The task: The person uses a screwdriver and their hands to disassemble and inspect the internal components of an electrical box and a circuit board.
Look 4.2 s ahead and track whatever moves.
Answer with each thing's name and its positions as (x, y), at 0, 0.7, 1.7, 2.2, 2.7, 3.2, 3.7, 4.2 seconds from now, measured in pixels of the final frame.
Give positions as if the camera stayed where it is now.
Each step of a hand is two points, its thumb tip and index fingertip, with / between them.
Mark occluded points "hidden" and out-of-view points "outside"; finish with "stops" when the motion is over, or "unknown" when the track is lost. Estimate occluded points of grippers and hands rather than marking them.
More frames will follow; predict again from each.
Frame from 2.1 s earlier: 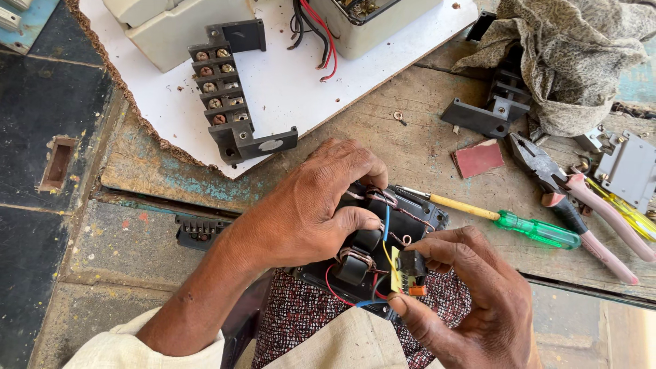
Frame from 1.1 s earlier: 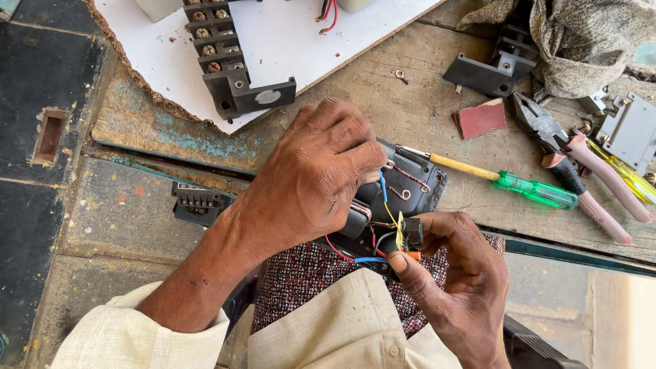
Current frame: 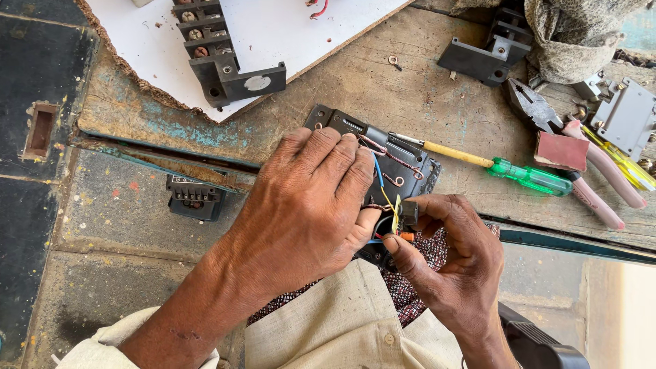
small yellow circuit board: (403, 217) (402, 213) (384, 216) (382, 213) (383, 212) (384, 211) (382, 213) (380, 215)
left hand: (374, 220)/(365, 156) (374, 213)/(378, 170) (365, 199)/(370, 159) (362, 196)/(370, 152) (352, 203)/(372, 150) (349, 208)/(369, 151) (370, 206)/(369, 155) (372, 204)/(368, 158)
right hand: (382, 242)/(407, 210) (380, 238)/(407, 205) (368, 240)/(394, 197) (361, 239)/(393, 197) (363, 234)/(391, 193) (366, 232)/(394, 196) (365, 235)/(393, 193) (365, 239)/(390, 194)

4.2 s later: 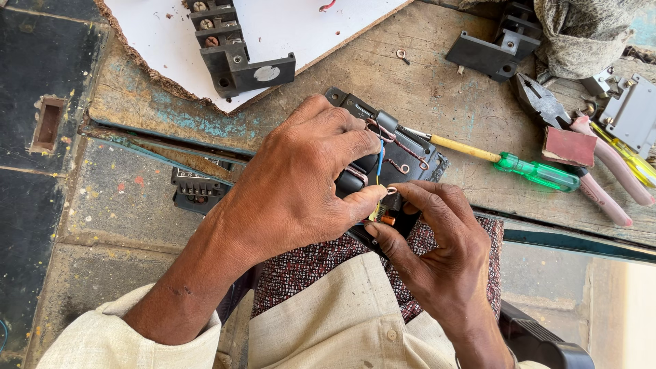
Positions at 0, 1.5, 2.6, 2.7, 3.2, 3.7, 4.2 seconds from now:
black base plate with coils and wires: (373, 166) (373, 166) (379, 169) (378, 170) (382, 173) (384, 168) (388, 175)
small yellow circuit board: (384, 207) (396, 202) (413, 204) (420, 204) (402, 213) (395, 212) (429, 195)
left hand: (377, 195)/(373, 149) (367, 189)/(371, 143) (375, 195)/(381, 145) (375, 194)/(381, 147) (379, 200)/(391, 113) (381, 194)/(394, 121) (389, 155)/(395, 120)
right hand: (369, 231)/(395, 186) (383, 226)/(409, 190) (398, 222)/(421, 203) (402, 222)/(424, 200) (382, 235)/(409, 208) (375, 236)/(403, 201) (409, 217)/(435, 191)

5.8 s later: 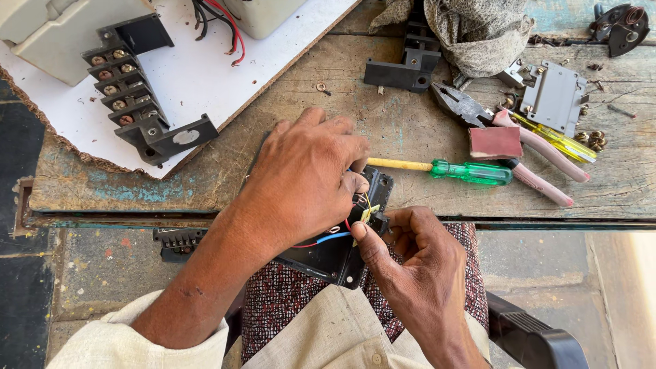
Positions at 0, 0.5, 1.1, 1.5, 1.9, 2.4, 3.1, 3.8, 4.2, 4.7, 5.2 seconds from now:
black base plate with coils and wires: (319, 208) (317, 211) (317, 213) (318, 213) (315, 210) (314, 211) (320, 201) (309, 202) (307, 189) stops
small yellow circuit board: (371, 217) (366, 221) (365, 222) (365, 222) (365, 220) (359, 224) (352, 222) (349, 209) (344, 200) stops
left hand: (357, 184)/(351, 174) (351, 189)/(353, 187) (352, 204)/(357, 201) (355, 206)/(358, 186) (352, 218)/(363, 197) (348, 224)/(367, 199) (339, 193)/(354, 190) (315, 215)/(315, 189) (316, 202)/(316, 188) (310, 160)/(312, 125) (291, 153)/(303, 119)
right hand: (357, 232)/(388, 234) (357, 232)/(386, 249) (357, 225)/(382, 247) (358, 224)/(383, 244) (356, 223)/(385, 245) (345, 232)/(384, 252) (342, 246)/(363, 217) (344, 235)/(357, 197) (340, 225)/(355, 184) stops

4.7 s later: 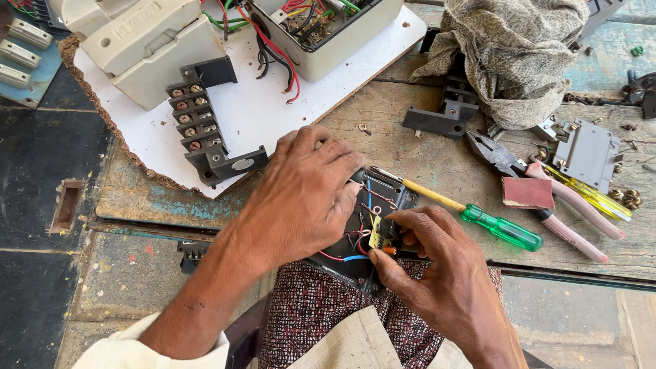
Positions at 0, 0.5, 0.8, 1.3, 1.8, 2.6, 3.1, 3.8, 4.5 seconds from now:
small yellow circuit board: (382, 235) (380, 233) (379, 234) (379, 235) (379, 230) (376, 230) (367, 230) (369, 225) (367, 224)
left hand: (354, 191)/(357, 158) (336, 182)/(349, 151) (340, 179)/(348, 161) (341, 180)/(355, 156) (349, 245)/(357, 226) (354, 221)/(354, 224) (355, 220)/(353, 217) (330, 240)/(335, 227) (351, 252)/(340, 236)

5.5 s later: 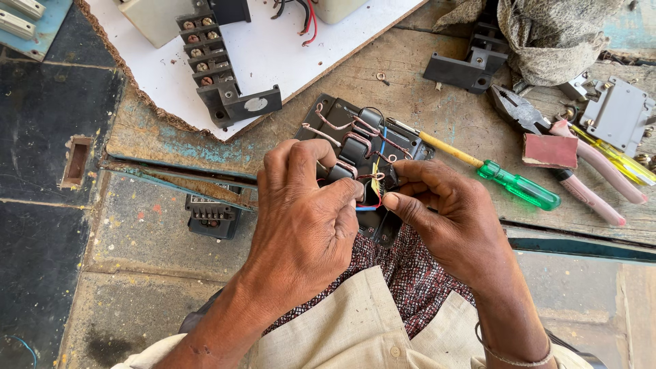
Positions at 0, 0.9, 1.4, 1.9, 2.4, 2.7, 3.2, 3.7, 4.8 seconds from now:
black base plate with coils and wires: (356, 164) (350, 166) (350, 168) (349, 167) (342, 161) (344, 165) (343, 169) (347, 169) (346, 155)
small yellow circuit board: (381, 179) (377, 180) (376, 181) (376, 180) (376, 176) (375, 181) (373, 181) (374, 184) (368, 184)
left hand: (353, 209)/(359, 191) (349, 211)/(357, 196) (353, 215)/(356, 208) (354, 214)/(351, 200) (362, 216)/(362, 181) (359, 226)/(360, 198) (351, 244)/(339, 209) (341, 246)/(323, 215) (346, 229)/(309, 174)
right hand: (388, 201)/(389, 172) (382, 206)/(388, 172) (380, 203)/(388, 173) (380, 203)/(389, 174) (388, 201)/(392, 176) (385, 202)/(389, 177) (383, 202)/(387, 177) (384, 205)/(390, 181) (456, 125)/(463, 108)

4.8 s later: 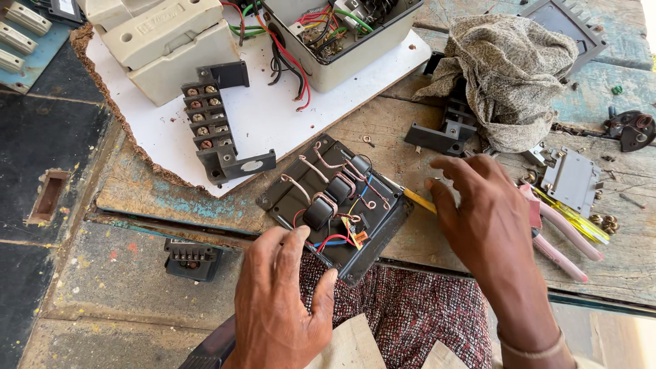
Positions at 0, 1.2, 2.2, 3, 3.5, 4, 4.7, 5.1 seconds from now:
left hand: (332, 276)/(300, 224) (350, 269)/(302, 200) (316, 235)/(317, 223) (323, 236)/(321, 233) (316, 234)/(316, 221) (324, 220)/(321, 219) (335, 250)/(341, 208) (323, 242)/(326, 214)
right hand: (430, 184)/(435, 169) (353, 257)/(365, 231) (348, 255)/(362, 231) (338, 252)/(359, 231) (339, 254)/(355, 236) (338, 252)/(360, 218) (341, 244)/(356, 222) (340, 243)/(357, 220)

